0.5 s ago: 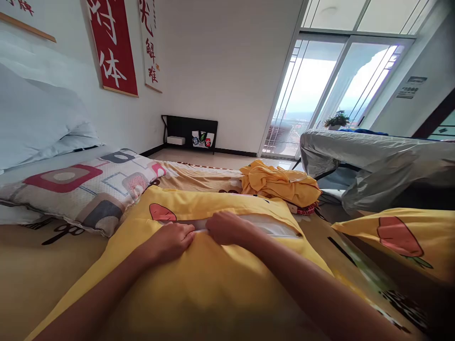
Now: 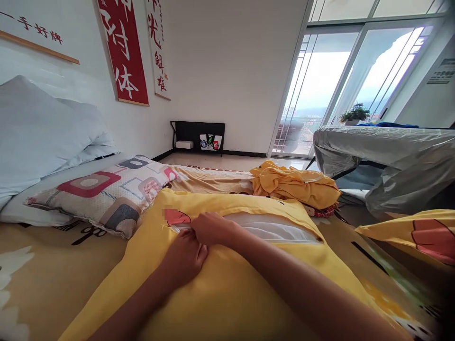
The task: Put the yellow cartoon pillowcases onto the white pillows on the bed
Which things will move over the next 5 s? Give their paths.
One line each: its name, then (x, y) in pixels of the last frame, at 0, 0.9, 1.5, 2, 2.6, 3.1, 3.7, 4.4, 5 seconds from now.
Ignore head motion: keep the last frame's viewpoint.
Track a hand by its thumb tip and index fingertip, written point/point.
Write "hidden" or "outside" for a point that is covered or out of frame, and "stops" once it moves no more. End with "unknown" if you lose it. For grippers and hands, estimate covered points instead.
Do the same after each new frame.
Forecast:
pillow in yellow cartoon pillowcase: (227, 267) (225, 269) (232, 262) (254, 242) (250, 232) (250, 230) (247, 234) stops
left hand: (203, 243)/(204, 250) (203, 251)/(213, 239) (208, 243)/(211, 230) (254, 220)/(243, 227) (328, 240)/(313, 248) (332, 242)/(322, 241) (320, 236)/(314, 237) (329, 235)/(325, 240) (319, 234)/(320, 239)
right hand: (201, 234)/(199, 237) (281, 236)/(288, 249) (325, 228)/(331, 235) (316, 238)/(325, 248) (333, 242)/(341, 248) (338, 240)/(346, 246) (338, 241)/(331, 239) (328, 245)/(336, 245) (334, 249)/(341, 245)

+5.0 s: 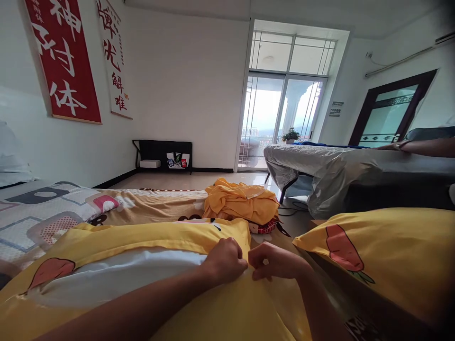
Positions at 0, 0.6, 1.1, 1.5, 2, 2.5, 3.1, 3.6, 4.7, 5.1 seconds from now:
pillow in yellow cartoon pillowcase: (160, 286) (162, 284) (164, 288) (165, 291) (164, 292) (167, 292) (170, 291) (127, 301) (125, 295) (129, 300)
left hand: (240, 264)/(242, 270) (223, 262)/(224, 271) (216, 267)/(214, 275) (207, 265)/(200, 269) (196, 263)/(186, 269) (185, 264)/(174, 272) (141, 263)/(119, 277) (114, 260)/(98, 279) (35, 281)/(51, 288) outside/(20, 287)
right hand: (253, 282)/(261, 273) (254, 286)/(262, 274) (254, 288)/(261, 276) (256, 286)/(264, 274) (256, 287)/(265, 274) (257, 287)/(264, 275) (258, 287)/(265, 278) (192, 298)/(183, 282) (134, 270)/(135, 275) (139, 272)/(133, 276)

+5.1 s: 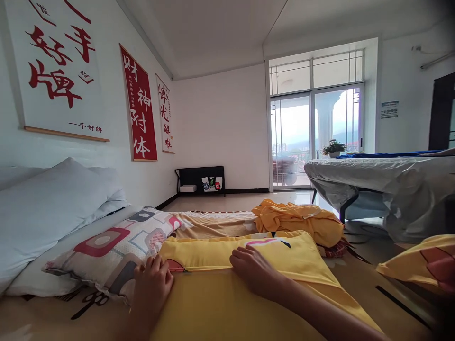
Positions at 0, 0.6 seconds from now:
right hand: (241, 270)/(236, 274) (264, 272)/(271, 280)

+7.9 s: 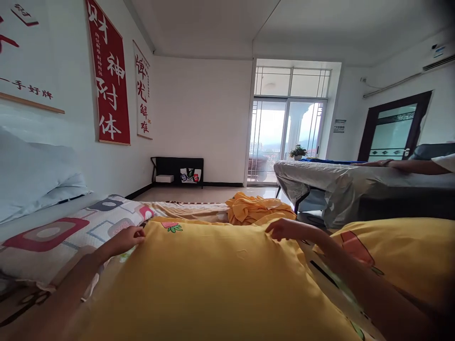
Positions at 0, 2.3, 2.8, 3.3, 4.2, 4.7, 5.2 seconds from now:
pillow in yellow cartoon pillowcase: (212, 282) (215, 293) stops
left hand: (146, 242)/(145, 244) (170, 243)/(173, 238) (168, 244)/(168, 240) (193, 256)/(196, 247) (174, 242)/(176, 241) unknown
right hand: (270, 236)/(265, 236) (253, 267)/(255, 280) unknown

